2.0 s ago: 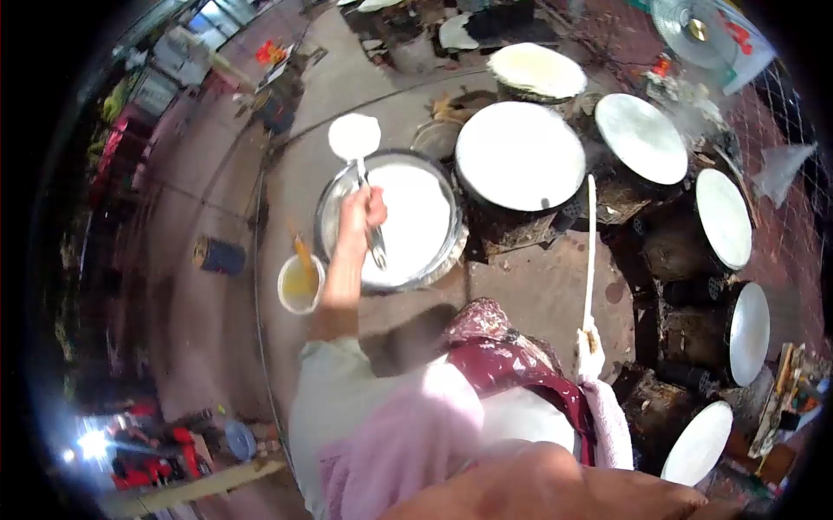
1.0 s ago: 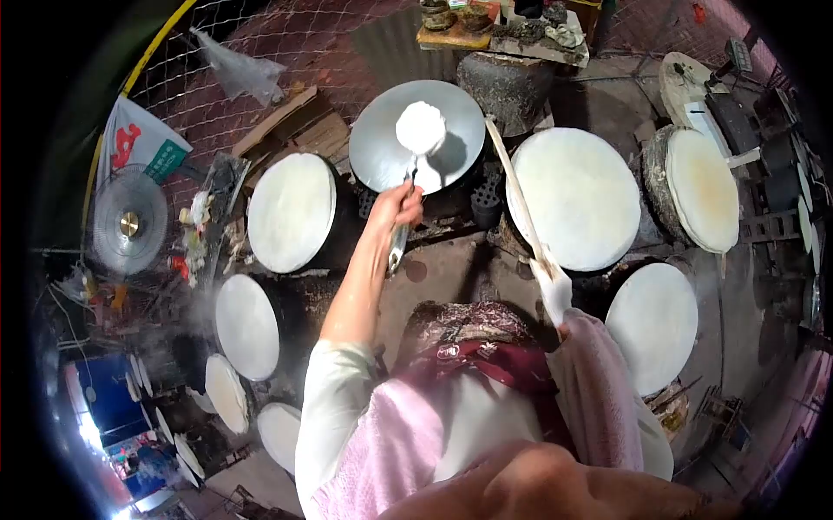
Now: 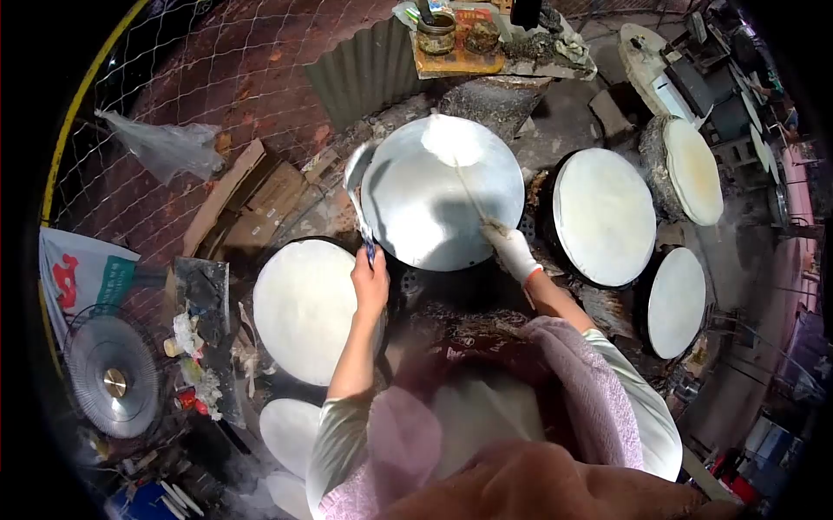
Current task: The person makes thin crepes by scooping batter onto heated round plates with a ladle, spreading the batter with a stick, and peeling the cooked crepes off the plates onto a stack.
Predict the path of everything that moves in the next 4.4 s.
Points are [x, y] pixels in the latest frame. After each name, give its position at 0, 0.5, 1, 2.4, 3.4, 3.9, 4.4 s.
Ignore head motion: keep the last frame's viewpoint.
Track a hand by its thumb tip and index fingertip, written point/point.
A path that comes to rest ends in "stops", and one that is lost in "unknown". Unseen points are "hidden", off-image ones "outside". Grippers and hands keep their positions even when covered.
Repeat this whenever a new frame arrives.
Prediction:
metal ladle with blue handle: [361, 214] [350, 284] [364, 301] [359, 281] [349, 288] [335, 342] [380, 341]
flat wooden spreading stick: [474, 201] [451, 179] [476, 152] [451, 194] [400, 248] [444, 253] [471, 268]
left hand: [379, 252]/[378, 253] [373, 312]/[375, 314] [392, 322]/[394, 327] [382, 302]/[379, 309] [372, 328]/[369, 324] [356, 368]/[357, 366] [407, 362]/[406, 362]
right hand: [486, 230]/[484, 226] [500, 222]/[498, 210] [518, 182]/[514, 174] [516, 182]/[503, 178] [419, 282]/[418, 285] [449, 283]/[458, 282] [501, 284]/[506, 282]

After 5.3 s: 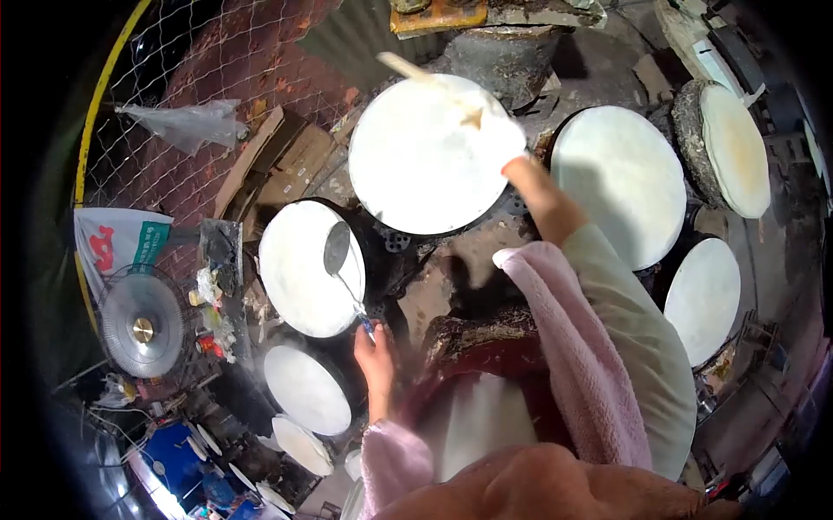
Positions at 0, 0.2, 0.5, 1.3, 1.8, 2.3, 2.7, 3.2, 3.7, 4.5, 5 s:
metal ladle with blue handle: [353, 296] [360, 282] [381, 207] [410, 184] [346, 172] [461, 257] [449, 245] [434, 179] [535, 177] [695, 201] [692, 205]
flat wooden spreading stick: [449, 97] [494, 133] [524, 164] [456, 231] [456, 244] [579, 196] [552, 128] [694, 133] hidden [781, 196] [746, 223]
thin round crepe: [618, 182] [618, 182] [618, 182] [618, 182] [618, 182] [618, 182] [628, 194] [655, 189] [756, 155] [736, 155] [737, 155]
left hand: [376, 325]/[377, 324] [383, 314]/[384, 314] [403, 236]/[404, 246] [421, 200]/[423, 207] [330, 190]/[344, 194] [427, 274]/[446, 282] [421, 277]/[445, 282] [405, 215]/[428, 224] [505, 208]/[531, 216] [682, 242]/[688, 245] [687, 234]/[681, 237]
right hand: [476, 127]/[489, 98] [515, 203]/[525, 180] [535, 204]/[532, 197] [457, 250]/[459, 240] [462, 265]/[469, 253] [574, 264]/[580, 261] [556, 173]/[585, 163] [670, 198]/[685, 194] unknown

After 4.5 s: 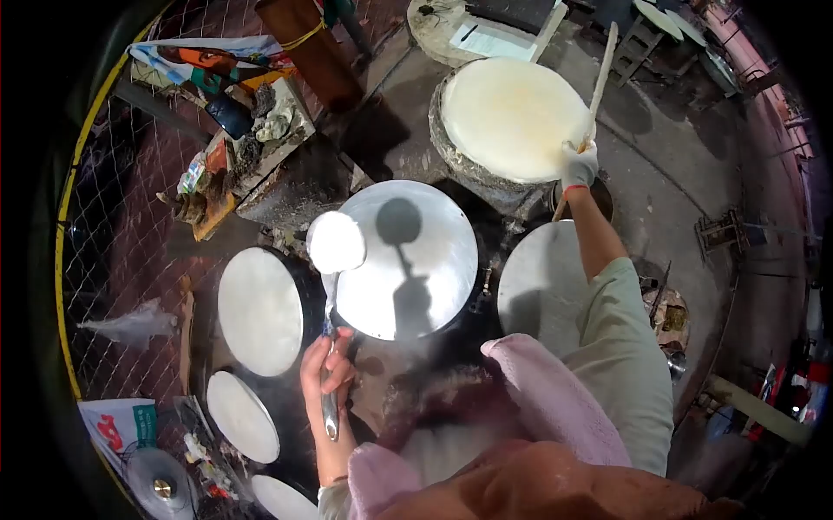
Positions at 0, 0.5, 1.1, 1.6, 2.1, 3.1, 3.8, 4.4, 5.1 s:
metal ladle with blue handle: [331, 289] [415, 250] [281, 255] [285, 318] [290, 345] [309, 366] [327, 323] [292, 370] [299, 399]
flat wooden spreading stick: [594, 110] [549, 187] [415, 267] [439, 276] [427, 247] [390, 274] [387, 277] [344, 326] [424, 287]
left hand: [322, 339]/[344, 331] [422, 283]/[425, 287] [304, 289]/[298, 280] [298, 349]/[300, 349] [309, 373]/[310, 372] [329, 391]/[328, 392] [335, 358]/[328, 359] [313, 402]/[310, 399] [321, 424]/[323, 422]
right hand: [568, 142]/[581, 140] [538, 234]/[544, 225] [421, 316]/[419, 311] [445, 311]/[452, 302] [452, 287]/[453, 278] [452, 284]/[447, 278] [443, 285]/[438, 278] [355, 351]/[356, 355] [439, 335]/[449, 337]

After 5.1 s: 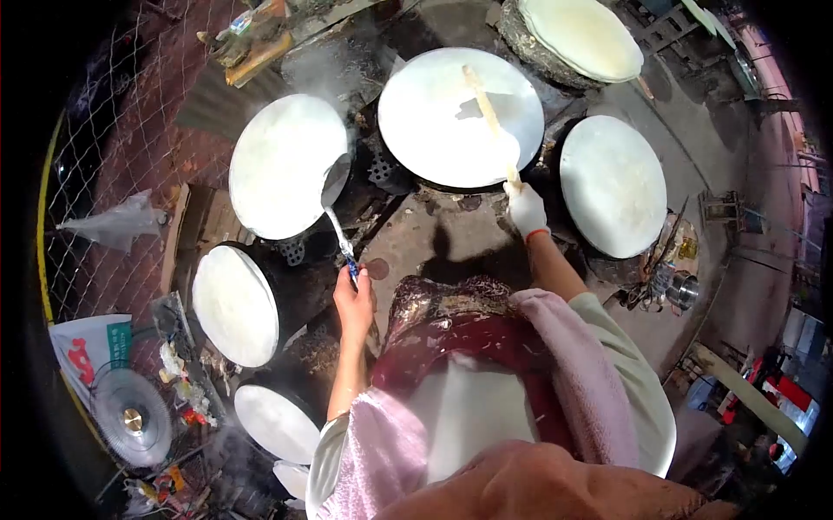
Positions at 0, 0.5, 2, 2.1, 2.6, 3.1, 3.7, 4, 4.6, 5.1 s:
metal ladle with blue handle: [340, 234] [380, 232] [441, 137] [449, 111] [442, 145] [405, 144] [318, 384] [308, 455] [327, 492] [396, 517]
flat wooden spreading stick: [496, 134] [514, 120] [524, 139] [516, 146] [496, 160] [512, 139] [365, 247] [238, 291] [171, 304] [218, 470]
thin round crepe: [236, 305] [236, 305] [236, 305] [236, 305] [236, 305] [236, 305] [236, 305] [236, 305] [224, 334] [199, 441]
left hand: [363, 269]/[365, 269] [410, 268]/[408, 269] [457, 174]/[456, 183] [461, 141]/[459, 151] [453, 162]/[455, 167] [394, 191]/[412, 197] [339, 404]/[347, 401] [329, 469]/[331, 462] [345, 500]/[342, 492] [413, 514]/[404, 510]
right hand: [506, 183]/[511, 192] [532, 166]/[536, 177] [546, 183]/[543, 176] [541, 195]/[537, 189] [506, 210]/[505, 202] [522, 193]/[521, 192] [422, 272]/[417, 258] [260, 309]/[269, 302] [204, 315]/[198, 301] [223, 450]/[213, 458]

